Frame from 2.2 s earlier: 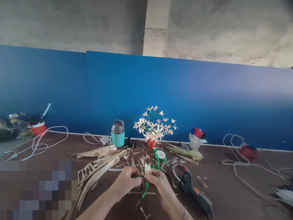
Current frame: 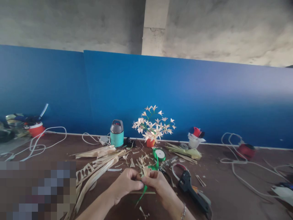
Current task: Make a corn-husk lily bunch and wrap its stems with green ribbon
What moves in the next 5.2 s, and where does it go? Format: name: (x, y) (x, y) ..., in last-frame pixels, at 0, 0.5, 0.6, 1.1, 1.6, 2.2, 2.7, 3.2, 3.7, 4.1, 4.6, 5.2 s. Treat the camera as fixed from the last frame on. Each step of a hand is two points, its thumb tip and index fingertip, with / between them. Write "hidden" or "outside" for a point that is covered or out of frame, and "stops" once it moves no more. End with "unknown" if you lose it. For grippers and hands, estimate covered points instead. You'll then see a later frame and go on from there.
corn-husk lily on a thin stem: (145, 176) (146, 174) (146, 173) (146, 173) (146, 168) (147, 168) (145, 170) (145, 171) (144, 172) (146, 174) stops
green satin ribbon: (144, 190) (145, 190) (144, 189) (141, 184) (142, 179) (140, 177) (145, 185) (144, 185) (142, 191) (144, 194) (144, 189) (143, 192)
left hand: (142, 185)/(139, 183) (142, 182)/(141, 185) (143, 180)/(141, 184) (141, 177)/(141, 180) (139, 172)/(140, 179) (136, 171)/(139, 163) (143, 176)/(144, 178) (142, 176)/(141, 182) (142, 179)/(139, 181) (144, 183)/(141, 186) (142, 180)/(140, 183) (144, 181)/(141, 186)
right hand: (141, 180)/(146, 183) (143, 178)/(147, 180) (144, 179)/(146, 178) (144, 176)/(147, 177) (145, 170)/(145, 175) (145, 170)/(147, 175) (143, 174)/(146, 179) (144, 175)/(145, 180) (145, 174)/(144, 179) (146, 177)/(146, 181) (143, 175)/(147, 180) (145, 177)/(145, 180)

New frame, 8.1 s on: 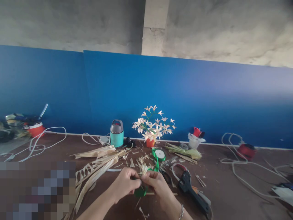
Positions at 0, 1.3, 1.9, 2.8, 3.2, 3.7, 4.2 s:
right hand: (142, 177)/(146, 183) (141, 176)/(147, 180) (144, 177)/(146, 180) (142, 176)/(147, 181) (145, 179)/(147, 182) (144, 174)/(147, 176) (144, 174)/(147, 177)

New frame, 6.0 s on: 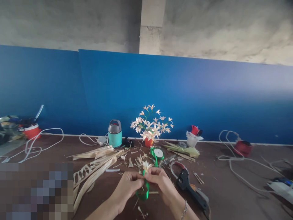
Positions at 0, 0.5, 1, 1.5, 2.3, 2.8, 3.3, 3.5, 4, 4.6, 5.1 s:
corn-husk lily on a thin stem: (146, 171) (143, 173) (139, 177) (141, 174) (142, 175) (138, 167) (138, 167) (137, 167) stops
green satin ribbon: (144, 193) (144, 192) (142, 189) (142, 188) (142, 186) (139, 189) (141, 187) (141, 186) (141, 186) (141, 186) (143, 180)
left hand: (146, 180)/(145, 186) (145, 178)/(145, 187) (140, 186)/(138, 199) (141, 184)/(142, 190) (141, 187)/(141, 189) (139, 172)/(137, 177) (140, 172)/(140, 178) stops
right hand: (144, 176)/(148, 180) (144, 177)/(145, 181) (142, 184)/(142, 187) (143, 179)/(145, 183) (144, 180)/(146, 184) (140, 174)/(142, 180) (142, 173)/(145, 179) (142, 173)/(145, 180) (143, 173)/(144, 179) (143, 172)/(143, 179) (193, 191)/(189, 181)

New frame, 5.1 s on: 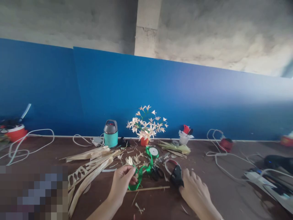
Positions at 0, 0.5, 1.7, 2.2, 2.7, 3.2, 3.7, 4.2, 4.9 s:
black hot glue gun: (179, 180) (173, 169) (153, 179) stops
right hand: (185, 185)/(181, 175) (169, 175)/(170, 177) (150, 185)/(148, 183) (150, 185)/(148, 183) (150, 185)/(148, 183) (151, 185)/(148, 184) (151, 185)/(149, 185) (150, 185)/(150, 189) (149, 185)/(150, 188)

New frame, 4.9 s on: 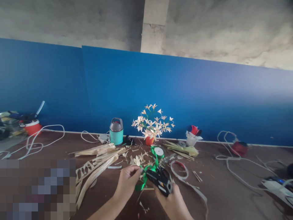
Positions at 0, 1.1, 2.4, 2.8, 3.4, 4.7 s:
corn-husk lily on a thin stem: (139, 166) (136, 165) (141, 167) (144, 170) (150, 180) (141, 172)
green satin ribbon: (144, 179) (144, 177) (145, 178) (146, 181) (149, 191) (144, 183)
black hot glue gun: (159, 180) (163, 180) (184, 183) stops
left hand: (142, 169)/(143, 177) (140, 166)/(140, 174) (145, 170)/(144, 179) (148, 174)/(147, 184) (153, 190)/(151, 197) (140, 187)/(142, 188)
right hand: (154, 185)/(155, 188) (159, 185)/(157, 184) (150, 171)/(148, 176) (146, 173)/(147, 175) (152, 187)/(152, 188) (145, 178)/(146, 179)

